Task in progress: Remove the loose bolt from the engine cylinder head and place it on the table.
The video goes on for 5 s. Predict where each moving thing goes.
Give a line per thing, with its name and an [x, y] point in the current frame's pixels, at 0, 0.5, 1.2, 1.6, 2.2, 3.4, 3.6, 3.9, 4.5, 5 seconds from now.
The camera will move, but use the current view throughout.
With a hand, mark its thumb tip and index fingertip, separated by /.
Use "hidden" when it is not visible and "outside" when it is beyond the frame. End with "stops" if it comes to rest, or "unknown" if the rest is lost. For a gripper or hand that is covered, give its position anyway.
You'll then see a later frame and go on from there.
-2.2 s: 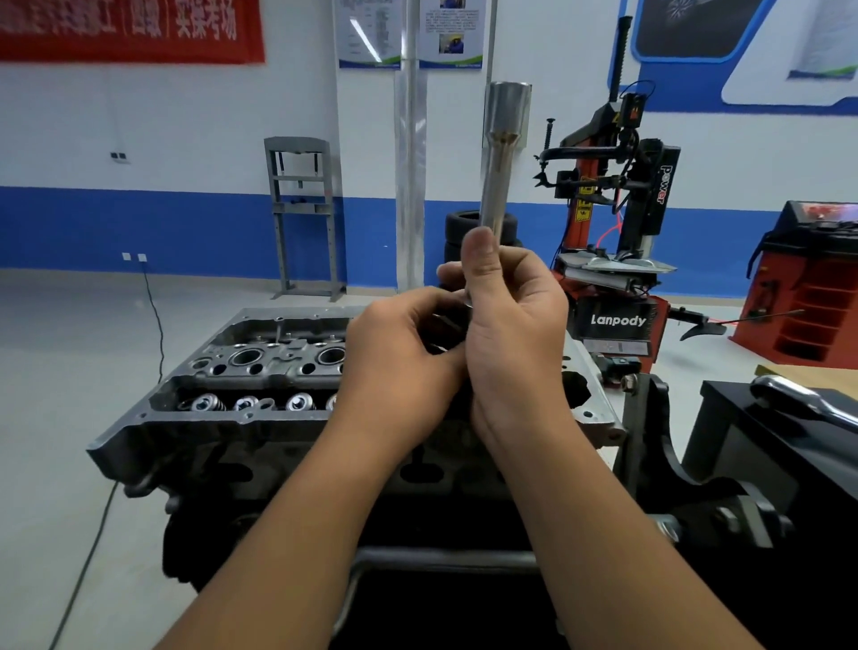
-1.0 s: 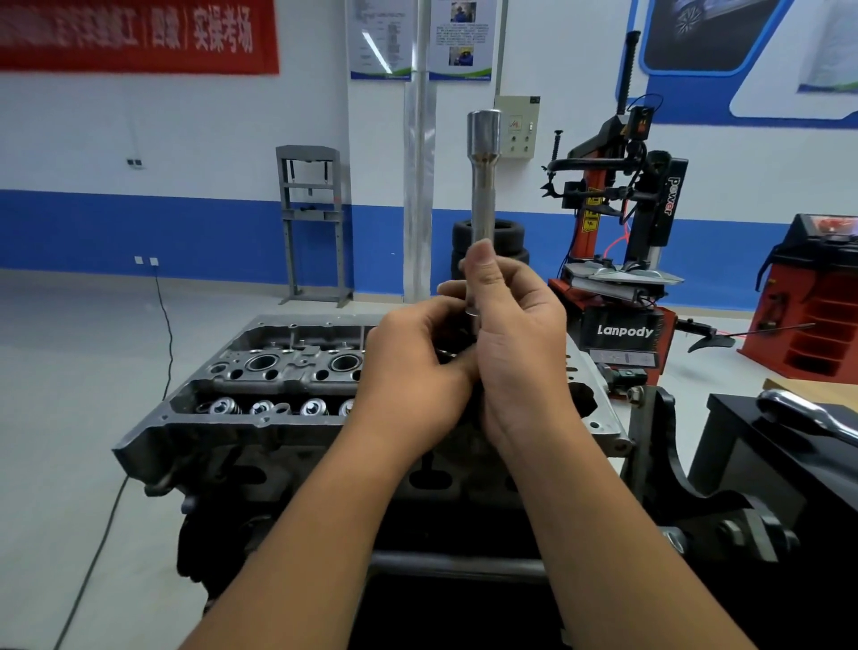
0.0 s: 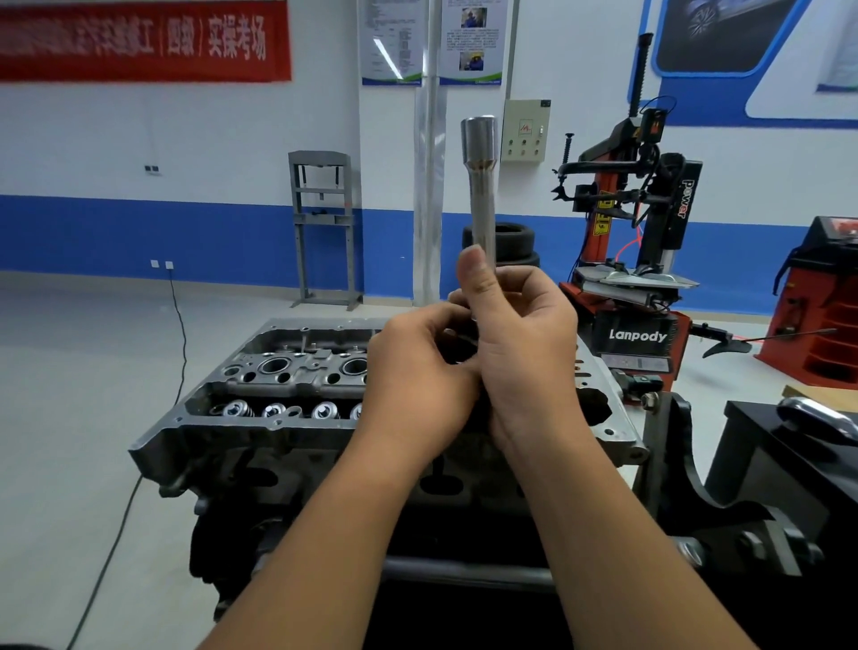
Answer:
chrome socket extension bar with bit: [484, 252] [477, 249] [498, 247] [503, 241] [497, 238] [512, 104] [628, 3] outside hidden hidden
long dark cylinder head bolt: hidden hidden hidden hidden hidden [492, 345] [593, 282] hidden hidden hidden
left hand: [486, 353]/[499, 324] [481, 345]/[490, 323] [490, 353]/[506, 329] [488, 347]/[509, 330] [497, 363]/[501, 348] [529, 331]/[522, 349] [597, 292]/[601, 317] outside unknown
right hand: [467, 247]/[464, 291] [465, 247]/[465, 289] [497, 242]/[474, 282] [495, 237]/[476, 258] [475, 224]/[472, 260] [508, 2]/[493, 101] outside outside unknown

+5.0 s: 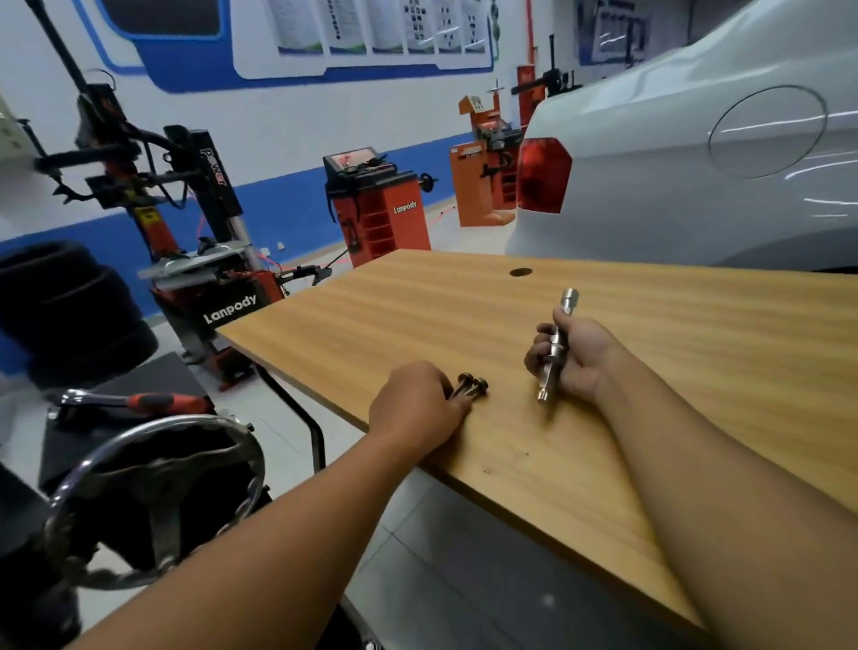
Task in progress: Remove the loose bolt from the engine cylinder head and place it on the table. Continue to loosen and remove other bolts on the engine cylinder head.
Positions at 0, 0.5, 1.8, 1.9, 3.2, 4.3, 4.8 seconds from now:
chrome socket extension bar with bit: [556, 346] [552, 348] [230, 327] [148, 372] hidden hidden hidden
long dark cylinder head bolt: [453, 395] [460, 384] [395, 412] hidden hidden hidden hidden
ratchet wrench with red handle: [137, 402] [137, 402] [137, 402] [137, 402] outside hidden hidden
left hand: [473, 391]/[450, 400] [464, 384]/[459, 365] [210, 266]/[274, 310] [161, 299]/[172, 335] unknown
right hand: [552, 311]/[547, 329] [543, 318]/[543, 332] [199, 264]/[212, 304] [108, 309]/[136, 328] unknown

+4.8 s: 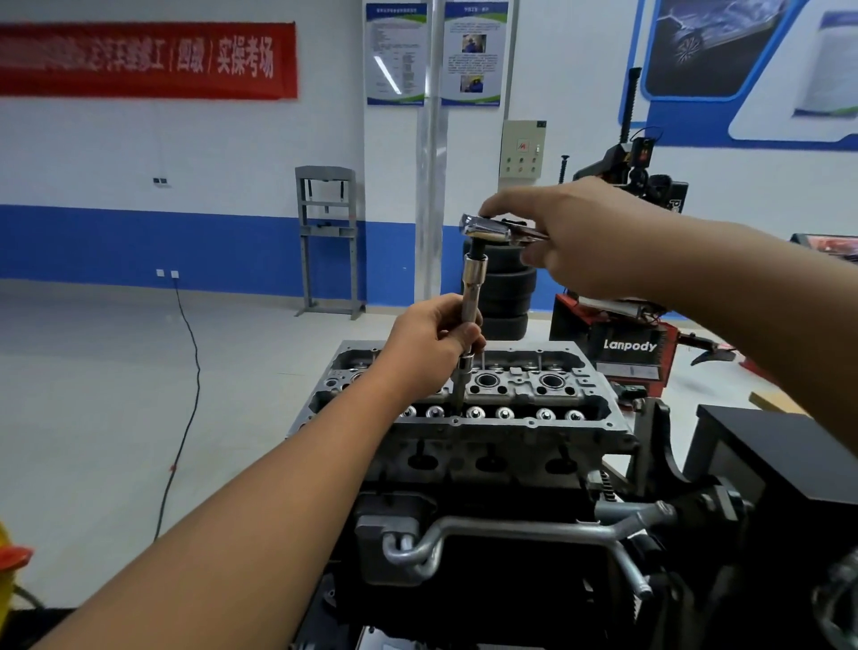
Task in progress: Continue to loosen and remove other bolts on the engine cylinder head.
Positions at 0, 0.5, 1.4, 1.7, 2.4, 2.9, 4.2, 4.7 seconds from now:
chrome socket extension bar with bit: [468, 335] [463, 331] [466, 326] [462, 318] [465, 323] [466, 328] [456, 332] [458, 329]
ratchet wrench with red handle: [543, 239] [598, 310] [604, 254] [596, 275] [614, 281] [585, 268] [542, 235] [593, 217]
left hand: [469, 325]/[480, 328] [492, 309]/[487, 328] [498, 272]/[492, 306] [488, 279]/[485, 313] [493, 278]/[482, 310] [487, 279]/[484, 308] stops
right hand: [524, 242]/[476, 202] [519, 248]/[481, 227] [520, 254]/[470, 234] [503, 272]/[456, 239] [498, 253]/[475, 227] [491, 237]/[483, 236] [483, 250]/[480, 231] [463, 248]/[468, 230]

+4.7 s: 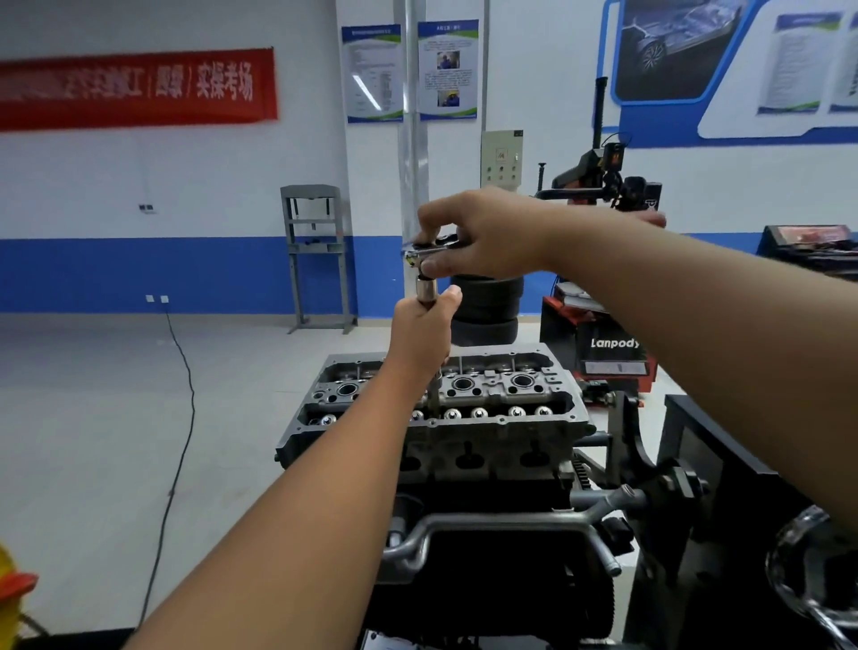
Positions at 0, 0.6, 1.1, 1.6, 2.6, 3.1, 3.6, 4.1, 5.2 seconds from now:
chrome socket extension bar with bit: [429, 338] [429, 335] [420, 340] [430, 334] [408, 336] [416, 329] [434, 334] [423, 333] [416, 334]
ratchet wrench with red handle: [530, 235] [530, 244] [486, 251] [522, 287] [437, 247] [465, 235] [536, 283] [535, 310] [614, 185]
left hand: [452, 291]/[449, 318] [454, 293]/[445, 325] [449, 309]/[451, 321] [482, 302]/[481, 296] [437, 298]/[418, 317] [449, 300]/[429, 309] [469, 315]/[462, 316] [454, 309]/[458, 319] [423, 310]/[409, 304]
right hand: [423, 266]/[428, 250] [420, 271]/[432, 252] [416, 280]/[426, 263] [524, 298]/[557, 292] [434, 241]/[446, 248] [456, 253]/[437, 256] [480, 290]/[459, 276] [484, 306]/[492, 298] [540, 151]/[544, 107]

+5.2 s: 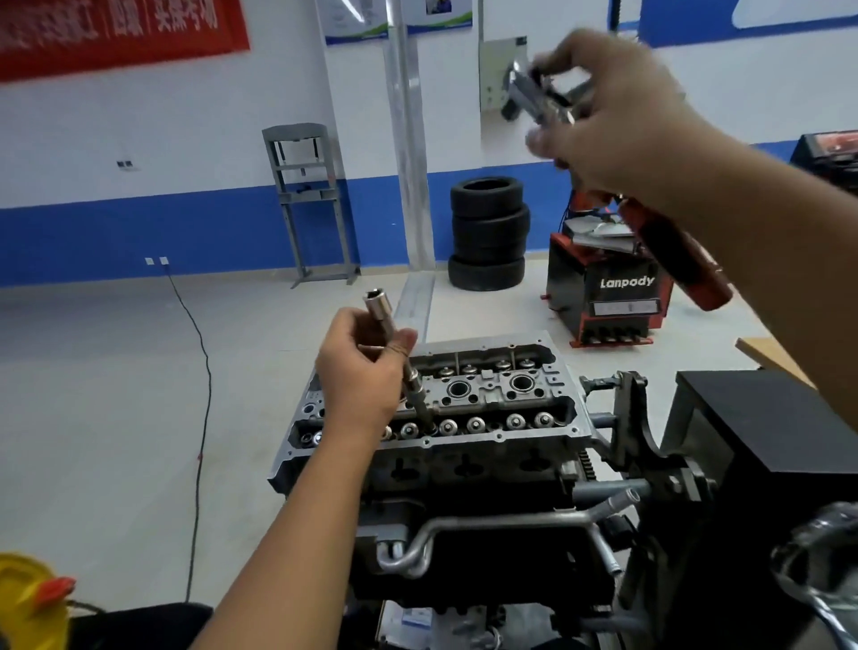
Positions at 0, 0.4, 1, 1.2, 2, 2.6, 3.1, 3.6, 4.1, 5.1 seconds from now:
chrome socket extension bar with bit: [399, 358] [428, 350] [424, 350] [425, 353] [395, 343] [402, 343] [406, 337] [405, 341] [411, 342] [413, 348]
ratchet wrench with red handle: [623, 198] [733, 391] [759, 422] [760, 423] [647, 429] stops
left hand: [406, 327]/[388, 327] [424, 339]/[444, 325] [423, 344]/[431, 325] [423, 350]/[431, 330] [403, 364]/[424, 350] [414, 372]/[412, 367] [416, 367]/[424, 362] [416, 371]/[422, 360] [419, 374]/[430, 355] [421, 373]/[427, 353]
right hand: [531, 137]/[536, 75] [706, 354]/[705, 329] [709, 397]/[718, 368] [712, 395]/[723, 366] [403, 346]/[400, 341] [402, 343]/[390, 348] [396, 345]/[393, 354] [396, 347]/[393, 360] [399, 351]/[398, 360] [410, 345]/[392, 360]

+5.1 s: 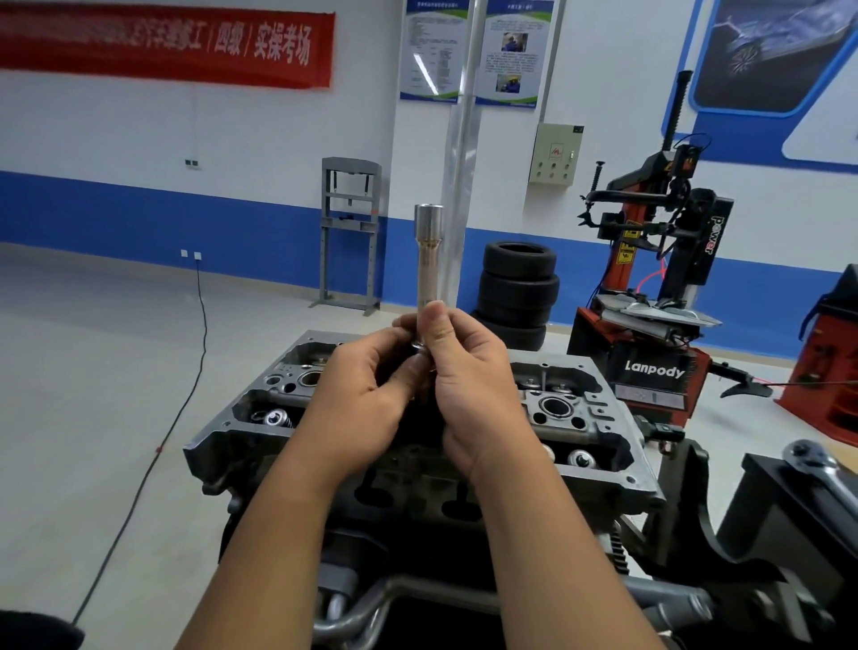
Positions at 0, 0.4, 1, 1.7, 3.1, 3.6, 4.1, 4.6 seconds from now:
left hand: [428, 356]/[444, 329] [421, 355]/[438, 322] [428, 366]/[424, 340] [418, 361]/[429, 333] [433, 363]/[449, 346] [425, 373]/[443, 344] [436, 383]/[429, 353] [440, 384]/[432, 351]
right hand: [425, 303]/[395, 326] [418, 307]/[393, 330] [398, 323]/[393, 330] [422, 295]/[392, 331] [435, 302]/[408, 326] [433, 295]/[407, 327] [420, 308]/[411, 324] [420, 311]/[414, 325]

